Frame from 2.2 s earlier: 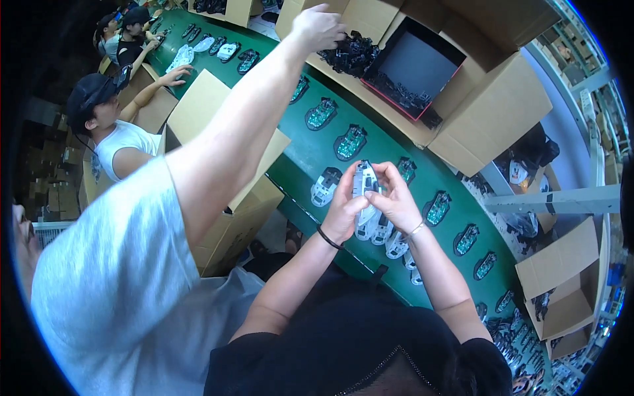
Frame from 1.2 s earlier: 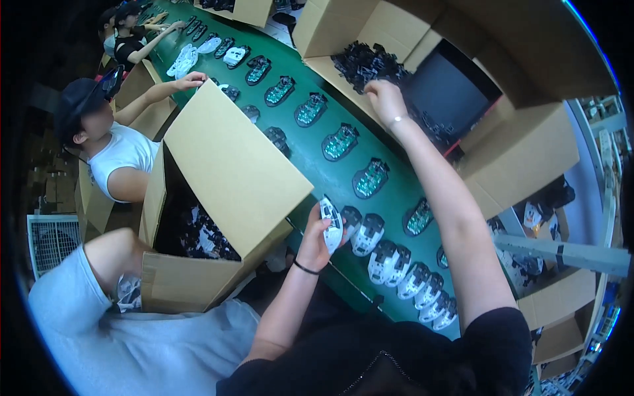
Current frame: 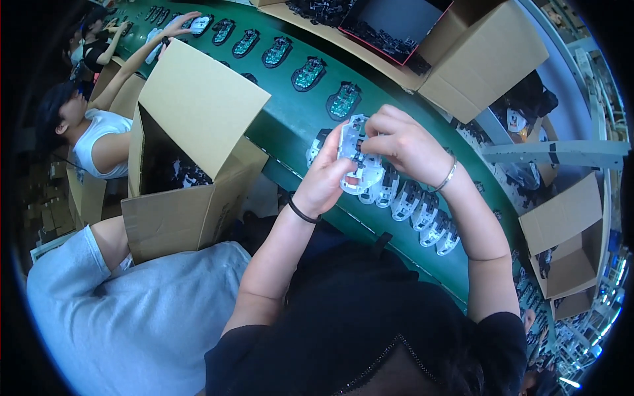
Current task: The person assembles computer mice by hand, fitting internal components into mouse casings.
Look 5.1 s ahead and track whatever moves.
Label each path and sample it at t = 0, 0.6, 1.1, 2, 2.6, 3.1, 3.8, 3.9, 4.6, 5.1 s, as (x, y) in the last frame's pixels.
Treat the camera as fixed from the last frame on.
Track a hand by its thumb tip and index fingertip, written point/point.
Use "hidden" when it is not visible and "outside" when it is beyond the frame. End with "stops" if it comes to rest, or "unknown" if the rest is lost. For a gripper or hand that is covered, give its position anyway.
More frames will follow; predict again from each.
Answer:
white and black mouse casing: (357, 153) (355, 173) (363, 162) (486, 270) stops
white and black mouse casing: hidden hidden hidden hidden (404, 208) (390, 176) (336, 164) (318, 164) (282, 139) (302, 121)
white mouse shell frame: hidden hidden hidden hidden (489, 301) (474, 303) (369, 171) (350, 147) (314, 11) (314, 11)
small black plastic insert: (363, 147) (358, 166) (361, 154) hidden hidden hidden hidden hidden hidden hidden
left hand: (353, 161)/(353, 121) (357, 181)/(352, 132) (355, 172)/(350, 127) (414, 210)/(419, 202) (409, 197)/(412, 192) (391, 156)/(401, 165) (328, 182)/(351, 158) (307, 173)/(326, 144) (279, 134)/(289, 130) (290, 116)/(305, 112)
right hand: (379, 154)/(370, 148) (372, 174)/(369, 168) (368, 169)/(371, 142) (469, 268)/(483, 265) (422, 216)/(427, 202) (464, 304)/(468, 303) (366, 166)/(361, 161) (355, 139)/(351, 136) (362, 14)/(364, 14) (377, 23)/(377, 23)

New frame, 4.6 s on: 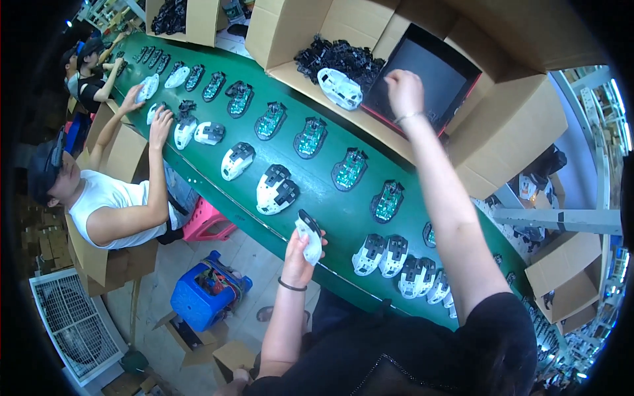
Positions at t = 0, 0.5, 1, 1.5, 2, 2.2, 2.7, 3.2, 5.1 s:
white and black mouse casing: (309, 237) (330, 221) (363, 227) (412, 270) (424, 300) (424, 300) (420, 291) (428, 280) (292, 191)
black side button piece: hidden (394, 87) (392, 218) (436, 273) (430, 276) (428, 278) (422, 281) (428, 275) hidden
left hand: (306, 235)/(314, 225) (317, 217)/(332, 209) (349, 218)/(357, 204) (403, 257)/(409, 240) (420, 297)/(423, 258) (419, 299)/(422, 258) (413, 296)/(418, 253) (422, 295)/(424, 246) (287, 197)/(285, 177)
right hand: (384, 83)/(385, 82) (396, 89)/(396, 89) (399, 215)/(400, 210) (444, 269)/(442, 265) (436, 297)/(432, 293) (437, 299)/(436, 298) (425, 285)/(435, 261) (422, 288)/(435, 249) (355, 56)/(351, 56)

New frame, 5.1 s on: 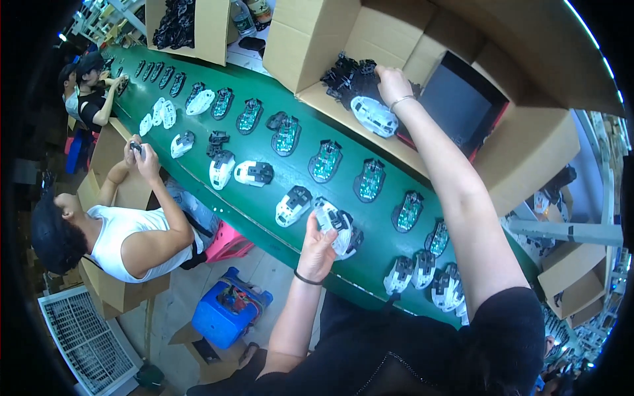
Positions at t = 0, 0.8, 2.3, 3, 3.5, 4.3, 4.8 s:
white and black mouse casing: (334, 226) (326, 211) (455, 281) (509, 305) (509, 323) hidden hidden
white and black mouse casing: hidden hidden hidden hidden hidden (349, 236) (378, 226)
small black plastic insert: hidden (378, 71) (450, 272) hidden hidden hidden hidden
left hand: (330, 232)/(321, 209) (315, 214)/(318, 191) (440, 285)/(449, 251) (462, 298)/(463, 276) (446, 287)/(451, 282) (336, 229)/(345, 219) (370, 223)/(370, 202)
right hand: (379, 80)/(373, 79) (372, 70)/(375, 69) (458, 286)/(476, 264) (502, 310)/(511, 303) (474, 309)/(486, 300) (421, 119)/(423, 113) (395, 221)/(391, 213)

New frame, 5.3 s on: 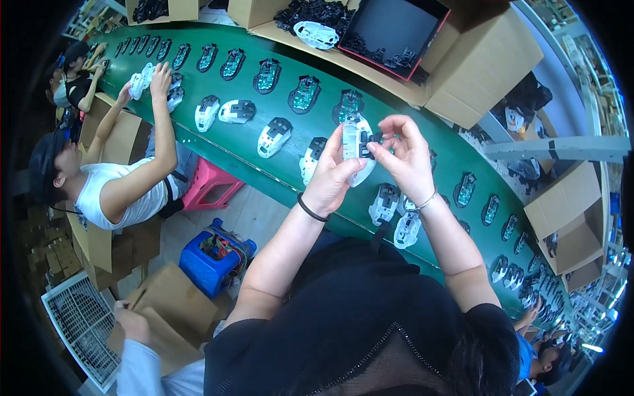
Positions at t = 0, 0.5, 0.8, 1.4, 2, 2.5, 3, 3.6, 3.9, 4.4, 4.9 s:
white and black mouse casing: (358, 148) (377, 160) (337, 157) (259, 130) (312, 120) (374, 160) (395, 176) (444, 186) (512, 271) (497, 273) hidden
white and black mouse casing: hidden hidden hidden hidden hidden hidden hidden hidden hidden (480, 242) (321, 141)
black side button piece: (365, 145) (384, 158) (348, 154) (278, 124) hidden hidden hidden hidden hidden hidden hidden
small black plastic insert: hidden hidden hidden outside (321, 125) (370, 155) (390, 165) (432, 182) hidden hidden hidden
left hand: (363, 161)/(351, 123) (380, 176)/(367, 130) (346, 170)/(333, 137) (266, 136)/(260, 123) (327, 145)/(303, 104) (368, 172)/(361, 128) (381, 181)/(386, 138) (427, 195)/(430, 159) (428, 213)/(432, 200) (434, 213)/(436, 208) (308, 133)/(329, 132)
right hand: (371, 151)/(377, 120) (379, 171)/(381, 136) (343, 166)/(340, 136) (328, 5)/(327, 3) (330, 119)/(334, 117) (382, 163)/(386, 154) (400, 176)/(404, 166) (435, 198)/(445, 176) (497, 267)/(507, 261) (478, 241)/(486, 236) (382, 54)/(378, 55)

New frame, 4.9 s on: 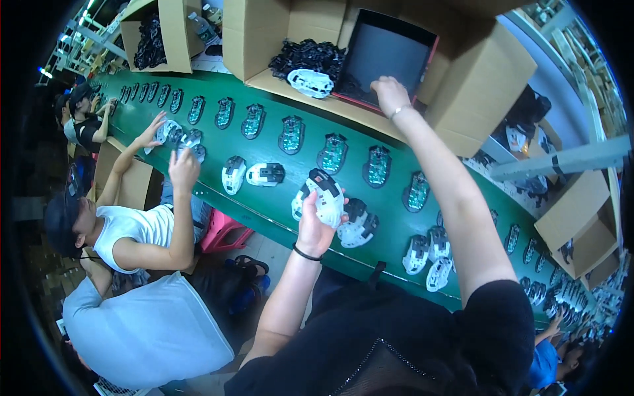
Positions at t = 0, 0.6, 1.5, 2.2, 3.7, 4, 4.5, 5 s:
white and black mouse casing: (326, 196) (305, 175) (313, 221) (302, 221) (232, 176) (251, 162) (307, 194) (328, 222)
black side button piece: hidden (323, 173) (341, 203) (336, 204) (269, 172) hidden hidden hidden
small black plastic insert: hidden hidden hidden hidden (290, 44) (309, 116) (333, 178) (352, 196)
left hand: (312, 190)/(332, 185) (307, 165)/(332, 166) (344, 220)/(346, 180) (339, 221)/(315, 175) (259, 179)/(259, 167) (279, 175)/(279, 146) (336, 208)/(329, 161) (347, 222)/(344, 169)
right hand: (379, 92)/(376, 93) (346, 168)/(332, 163) (357, 208)/(346, 202) (338, 209)/(346, 177) (298, 42)/(293, 40) (317, 115)/(316, 107) (342, 205)/(339, 195) (363, 195)/(362, 186)

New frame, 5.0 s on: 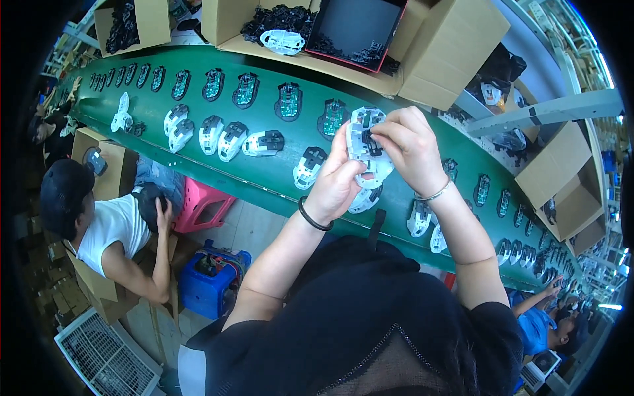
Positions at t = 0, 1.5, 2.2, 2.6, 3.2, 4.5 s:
white and black mouse casing: (369, 147) (389, 148) (510, 251) (499, 249) stops
white mouse casing: (439, 236) (439, 236) (439, 236) (439, 236) (426, 233) hidden
stacked white and black mouse casings: (366, 197) (366, 197) (368, 186) (338, 175) stops
small black plastic insert: (369, 140) (384, 148) hidden hidden hidden hidden
left hand: (365, 166)/(356, 118) (374, 166)/(375, 129) (390, 204)/(401, 180) (353, 190)/(359, 167) (391, 221)/(410, 204) (391, 178)/(390, 165)
right hand: (380, 138)/(380, 129) (385, 165)/(390, 137) (497, 247)/(506, 241) (437, 234)/(457, 215) (434, 232)/(441, 218) (449, 222)/(466, 214)

